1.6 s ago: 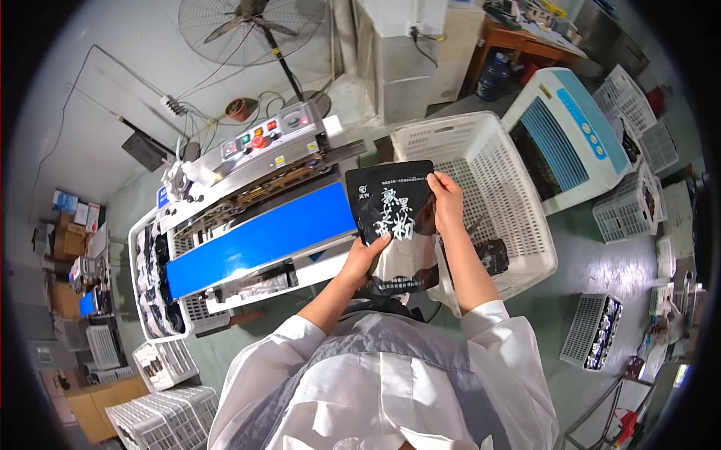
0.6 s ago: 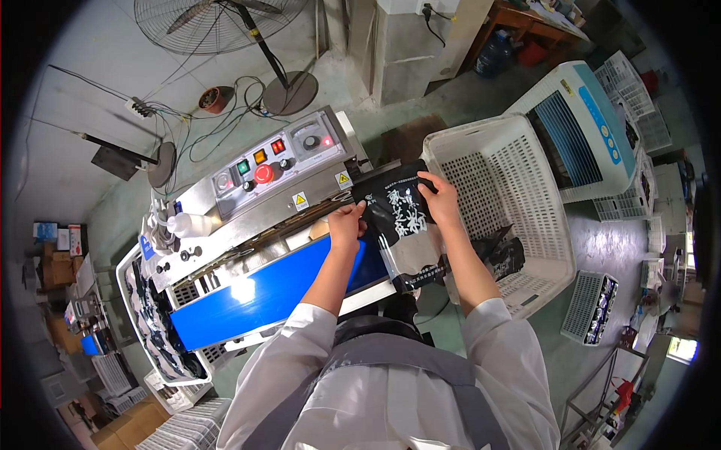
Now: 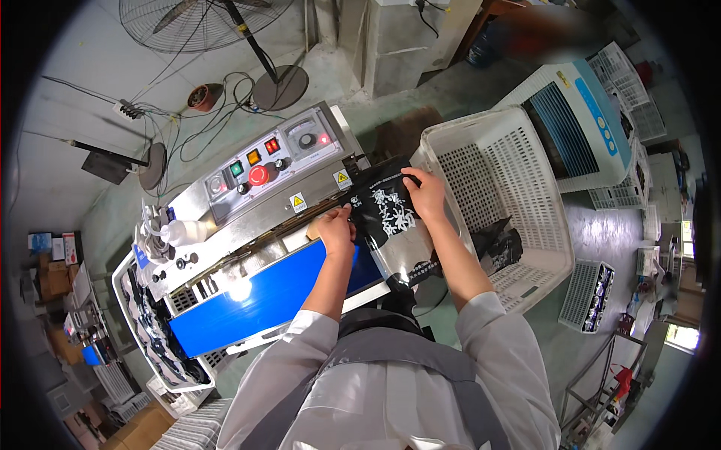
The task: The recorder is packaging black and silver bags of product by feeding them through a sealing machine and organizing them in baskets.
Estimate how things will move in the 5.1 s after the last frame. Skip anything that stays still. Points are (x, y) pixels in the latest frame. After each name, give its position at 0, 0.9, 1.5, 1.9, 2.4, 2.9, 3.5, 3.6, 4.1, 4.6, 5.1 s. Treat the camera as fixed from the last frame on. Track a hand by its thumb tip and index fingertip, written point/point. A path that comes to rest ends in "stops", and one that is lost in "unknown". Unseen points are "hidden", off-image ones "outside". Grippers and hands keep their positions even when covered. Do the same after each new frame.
black and silver printed bag: (395, 223) (354, 246) (322, 259) (188, 338) stops
black and silver printed bag: hidden hidden hidden (507, 242) (479, 246) (510, 245) (548, 234) (553, 223) (423, 222) (409, 216) (394, 224)
left hand: (349, 203)/(348, 211) (308, 222)/(308, 229) (273, 237)/(273, 245) (242, 275)/(241, 271) (432, 278)/(434, 272) (482, 273)/(494, 248) (542, 229)/(535, 224) (539, 212)/(529, 215) (375, 195)/(376, 195) (357, 191)/(360, 194) (340, 198)/(345, 202)
right hand: (404, 180)/(404, 170) (365, 199)/(365, 191) (331, 214)/(330, 209) (464, 216)/(463, 200) (478, 239)/(483, 248) (512, 247)/(509, 254) (560, 237)/(560, 231) (571, 237)/(562, 226) (436, 191)/(435, 189) (425, 188)/(422, 171) (409, 194)/(405, 177)

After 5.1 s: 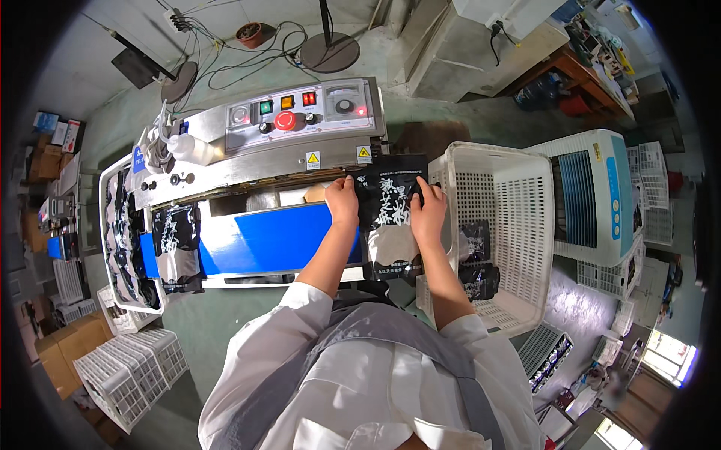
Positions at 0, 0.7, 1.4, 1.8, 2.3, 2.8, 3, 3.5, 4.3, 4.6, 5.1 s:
black and silver printed bag: (392, 217) (360, 226) (321, 226) (143, 253) stops
black and silver printed bag: (473, 241) (473, 241) (473, 241) (473, 241) (459, 241) (495, 230) (428, 225) (409, 216) (382, 219) (362, 225) (330, 228)
left hand: (349, 175)/(353, 180) (317, 179)/(320, 184) (279, 185)/(277, 187) (251, 227)/(250, 221) (331, 260)/(334, 255) (434, 225)/(427, 213) (402, 182)/(406, 183) (374, 171)/(377, 175) (341, 174)/(343, 175) (322, 177)/(321, 177) (296, 181)/(295, 181)
right hand: (416, 196)/(418, 178) (381, 201)/(385, 185) (352, 212)/(358, 191) (478, 233)/(477, 230) (446, 242)/(448, 254) (493, 261)/(489, 248) (436, 260)/(444, 245) (441, 188)/(445, 175) (411, 177)/(409, 173) (390, 179)/(389, 175) (363, 181)/(364, 176)

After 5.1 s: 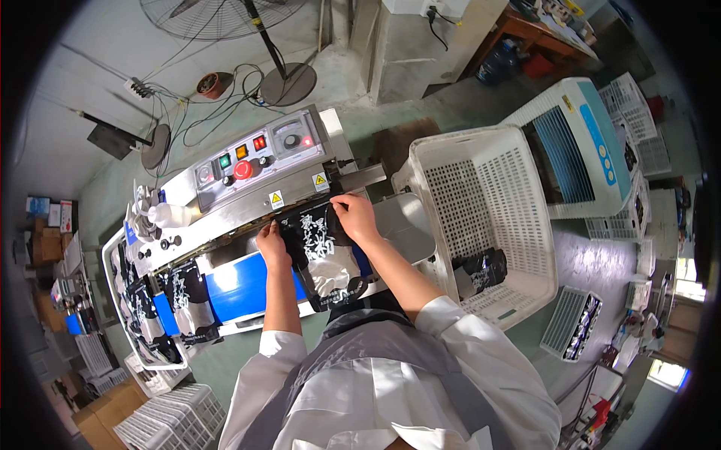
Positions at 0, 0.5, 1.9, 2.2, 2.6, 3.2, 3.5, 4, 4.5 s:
black and silver printed bag: (324, 254) (245, 272) stops
black and silver printed bag: (480, 272) (480, 272) (513, 257) (409, 237) (393, 228) (373, 230) (361, 236) (342, 247) (318, 259)
left hand: (276, 219)/(276, 219) (238, 263)/(237, 261) (501, 278)/(499, 267) (377, 210)/(382, 214) (350, 196)/(355, 205) (327, 197)/(331, 201) (316, 203)/(319, 205) (295, 213)/(298, 216) (268, 237)/(264, 233)
right hand: (335, 203)/(335, 198) (464, 219)/(465, 213) (535, 260)/(535, 255) (427, 212)/(439, 185) (406, 190)/(425, 164) (388, 182)/(392, 177) (375, 185)/(380, 181) (353, 198)/(357, 190) (345, 212)/(351, 192)

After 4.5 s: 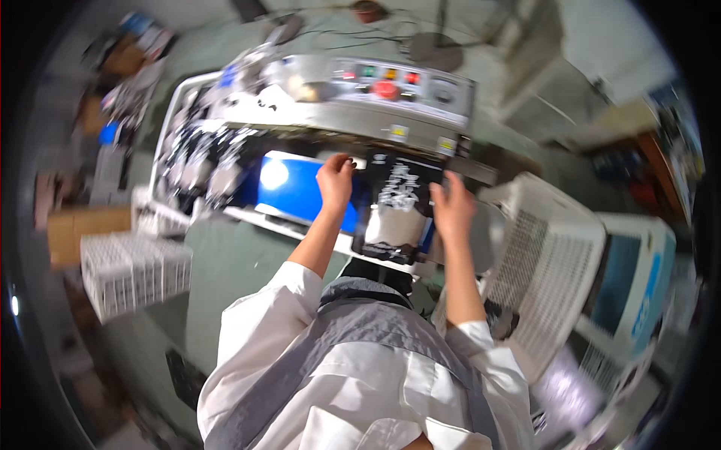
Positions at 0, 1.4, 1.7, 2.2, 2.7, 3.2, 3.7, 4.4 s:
black and silver printed bag: (197, 163) (206, 169) (194, 164) (190, 165) (144, 169) (165, 171) hidden hidden
black and silver printed bag: (230, 169) (203, 165) (200, 163) (189, 162) (154, 165) (169, 191) hidden hidden
black and silver printed bag: (399, 207) (245, 175) stops
left hand: (349, 161)/(347, 156) (181, 170)/(186, 161) (176, 169)/(184, 157) (179, 167)/(186, 161) (144, 176)/(147, 168) (169, 156)/(169, 148) (194, 155)/(197, 147) (360, 257)/(365, 246)
right hand: (434, 187)/(449, 174) (213, 180)/(234, 156) (209, 180)/(230, 154) (197, 178)/(217, 152) (148, 180)/(163, 150) (164, 191)/(167, 185) (308, 259)/(313, 252) (477, 302)/(481, 297)

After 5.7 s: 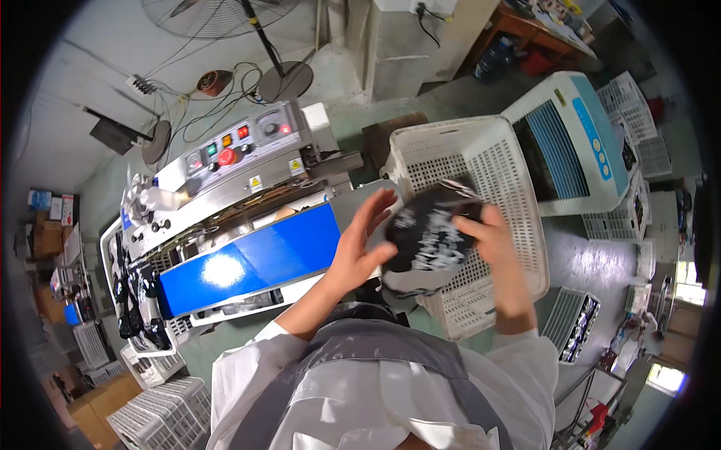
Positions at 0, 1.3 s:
black and silver printed bag: (429, 240) (355, 217)
left hand: (400, 237)/(383, 197) (309, 192)/(311, 194)
right hand: (454, 223)/(449, 212) (371, 162)/(378, 161)

